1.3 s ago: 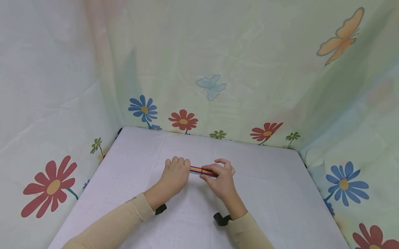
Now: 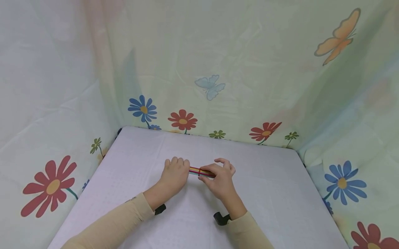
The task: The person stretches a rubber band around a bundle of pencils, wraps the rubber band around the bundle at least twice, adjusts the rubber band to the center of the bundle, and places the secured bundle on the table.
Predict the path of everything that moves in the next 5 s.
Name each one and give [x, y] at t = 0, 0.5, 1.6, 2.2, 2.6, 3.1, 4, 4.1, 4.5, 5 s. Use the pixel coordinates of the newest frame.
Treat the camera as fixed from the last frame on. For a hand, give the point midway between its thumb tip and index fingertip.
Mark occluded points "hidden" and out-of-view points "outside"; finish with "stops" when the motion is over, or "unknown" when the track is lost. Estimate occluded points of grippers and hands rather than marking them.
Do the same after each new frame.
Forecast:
right hand: [208, 173] [204, 172] [213, 170] [216, 169] [213, 172] [212, 170] [211, 173] [211, 173] [211, 169] [212, 172]

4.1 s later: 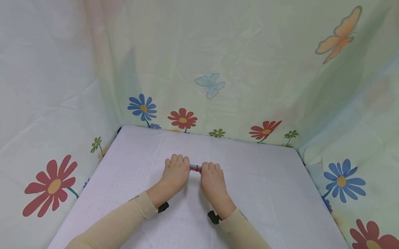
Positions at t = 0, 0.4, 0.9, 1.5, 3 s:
bundle of colored pencils: [195, 167] [194, 167] [195, 167] [196, 170] [196, 177]
thin dark rubber band: [197, 168] [195, 167] [198, 168] [198, 170] [197, 177]
left hand: [193, 166] [194, 168] [193, 167] [194, 168] [195, 175]

